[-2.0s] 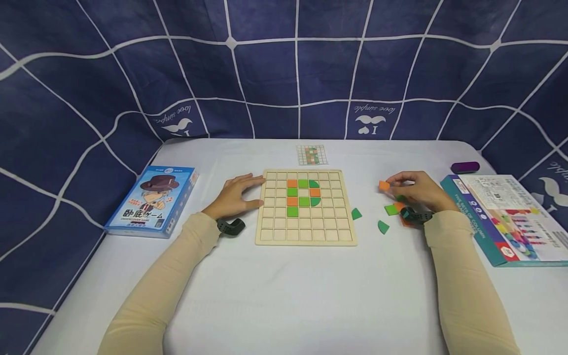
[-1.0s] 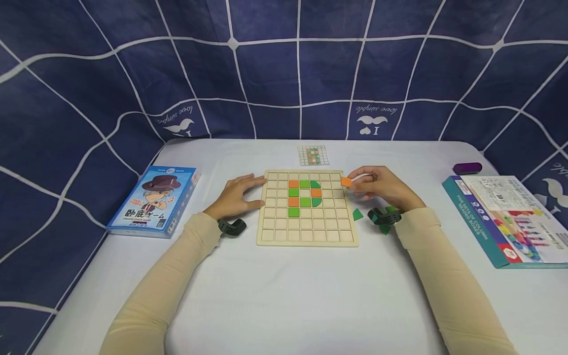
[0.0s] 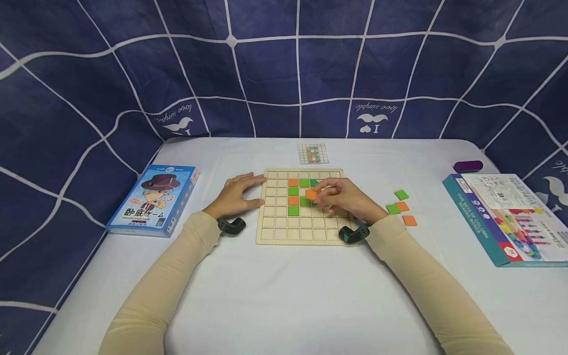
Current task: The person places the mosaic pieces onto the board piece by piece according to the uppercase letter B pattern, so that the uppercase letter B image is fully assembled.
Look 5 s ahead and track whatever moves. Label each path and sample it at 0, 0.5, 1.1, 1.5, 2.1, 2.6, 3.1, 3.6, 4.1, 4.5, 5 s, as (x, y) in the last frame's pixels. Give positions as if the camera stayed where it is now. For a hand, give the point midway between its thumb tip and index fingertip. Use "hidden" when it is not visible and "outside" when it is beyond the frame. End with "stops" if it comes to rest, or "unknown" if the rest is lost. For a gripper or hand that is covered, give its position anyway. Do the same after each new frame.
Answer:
orange square tile: (311, 194) (306, 206) stops
dark green quarter-circle tile: (357, 213) (357, 213) (357, 213) (357, 213) (357, 213) (356, 213) (356, 210) (358, 201) (346, 193) (329, 197) (318, 205)
right hand: (313, 197) (308, 209) (307, 213) (311, 209) (342, 199) (357, 211) (358, 213) (360, 201) (345, 193) (332, 195) (321, 204)

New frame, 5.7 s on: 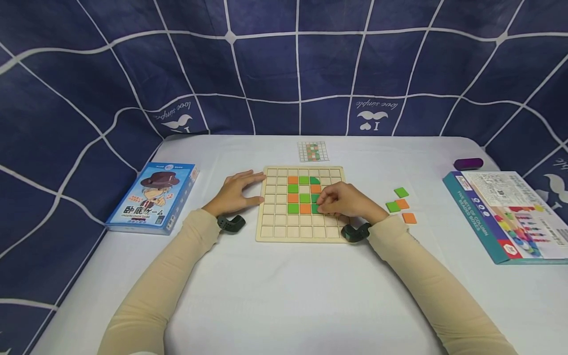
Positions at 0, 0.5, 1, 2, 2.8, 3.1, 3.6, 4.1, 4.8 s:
orange square tile: (409, 218) (409, 218) (409, 218) (409, 218) (409, 218) (408, 217) (403, 212) (381, 207) (341, 207)
right hand: (316, 210) (316, 208) (330, 191) (403, 203) (415, 220) (414, 221) (408, 216) (386, 211) (344, 210)

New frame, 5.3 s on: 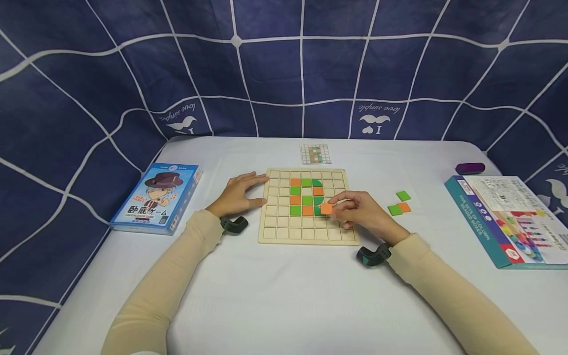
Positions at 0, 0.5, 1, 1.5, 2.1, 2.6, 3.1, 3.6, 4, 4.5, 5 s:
orange square tile: (327, 209) (309, 213) (298, 216) (297, 220) stops
light green square tile: (403, 195) (403, 195) (403, 195) (403, 195) (403, 195) (403, 195) (403, 195) (403, 195) (403, 195) (403, 194) (389, 193)
right hand: (329, 211) (312, 216) (299, 219) (297, 224) (296, 225) (321, 196) (381, 170) (408, 180) (405, 194) (408, 197) (393, 197)

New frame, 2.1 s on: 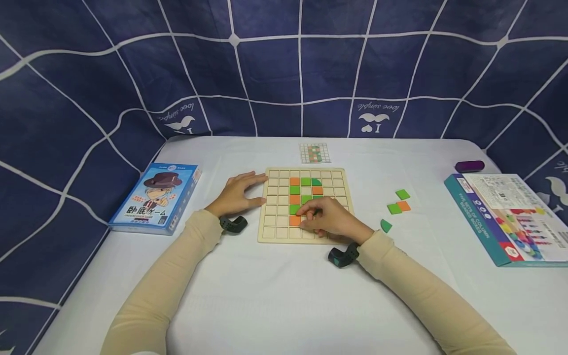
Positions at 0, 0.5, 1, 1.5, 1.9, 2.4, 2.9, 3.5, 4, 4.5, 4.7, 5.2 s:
light green square tile: (402, 194) (402, 194) (402, 194) (402, 194) (402, 194) (402, 193) (389, 192) (365, 189) (351, 190) (340, 196) (334, 199) (324, 213)
light green square tile: (394, 208) (394, 208) (394, 208) (394, 208) (394, 208) (394, 208) (388, 212) (378, 213) stops
orange square tile: (404, 206) (404, 206) (404, 206) (404, 206) (404, 206) (404, 206) (396, 208) (385, 207) stops
right hand: (295, 224) (320, 195) (380, 168) (407, 179) (404, 192) (407, 195) (393, 195) (368, 192) (355, 193) (343, 199) (338, 203) (326, 217)

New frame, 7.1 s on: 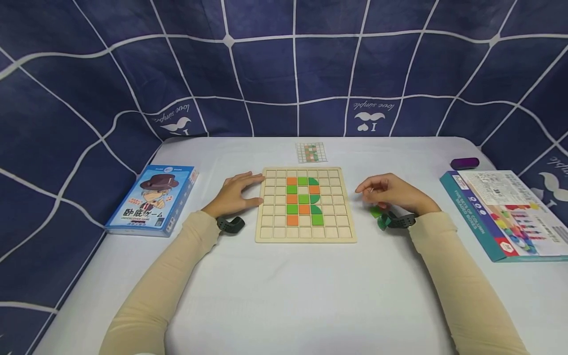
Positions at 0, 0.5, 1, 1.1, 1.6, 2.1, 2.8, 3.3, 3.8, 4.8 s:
light green square tile: (375, 212) (376, 211) (373, 207) (370, 205) (365, 200) (350, 198) (324, 203) (305, 210) (295, 217) (293, 231)
right hand: (359, 197) (377, 214) (375, 212) (373, 210) (367, 204) (353, 202) (326, 205) (306, 214) (296, 222) (292, 235)

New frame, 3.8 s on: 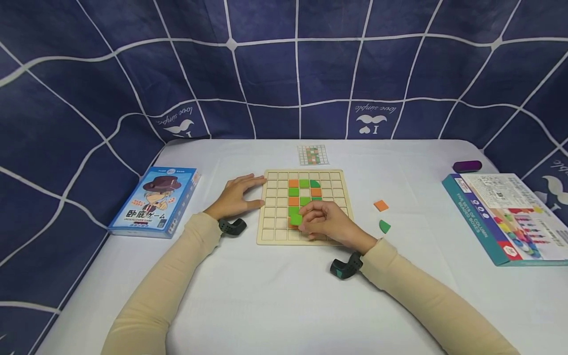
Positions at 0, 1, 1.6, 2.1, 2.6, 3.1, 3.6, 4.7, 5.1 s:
light green square tile: (296, 219) (294, 233) stops
right hand: (297, 224) (293, 238) (295, 234) (307, 216) (344, 189) (373, 183) (383, 191) (384, 207) (382, 205)

